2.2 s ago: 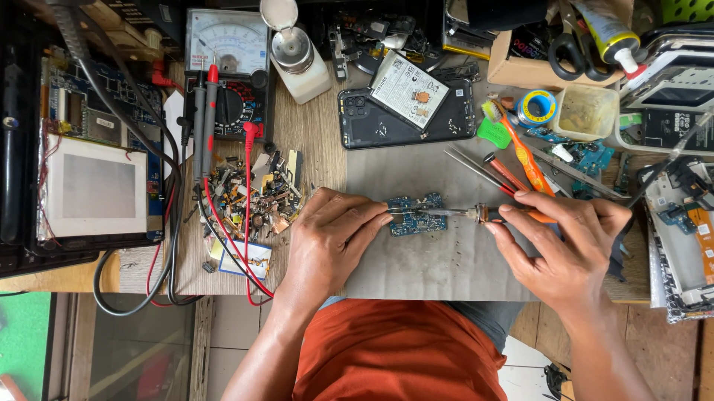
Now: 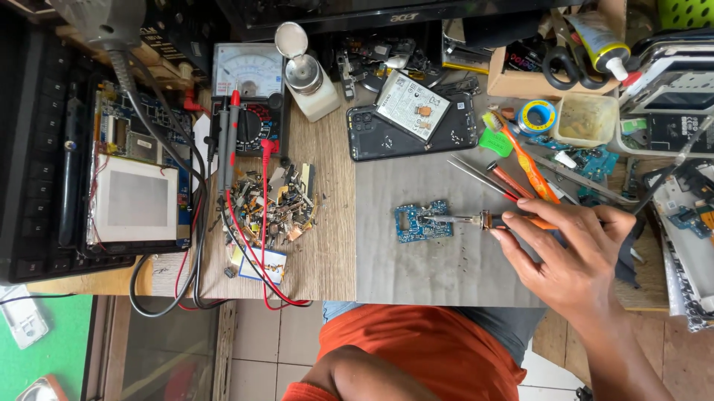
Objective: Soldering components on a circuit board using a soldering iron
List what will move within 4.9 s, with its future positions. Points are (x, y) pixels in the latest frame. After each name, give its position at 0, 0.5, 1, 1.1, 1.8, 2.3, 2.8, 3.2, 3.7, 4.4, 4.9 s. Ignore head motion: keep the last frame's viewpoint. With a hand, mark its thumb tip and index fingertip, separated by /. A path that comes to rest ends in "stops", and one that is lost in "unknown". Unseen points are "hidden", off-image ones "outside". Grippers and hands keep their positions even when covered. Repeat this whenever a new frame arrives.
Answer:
metal tweezers with dark grip: hidden hidden hidden (569, 267) (386, 210) (388, 216) stops
right hand: (492, 222)/(507, 221) (489, 224)/(503, 223) (495, 223)/(506, 220) (504, 236)/(504, 217) (491, 222)/(506, 221) stops

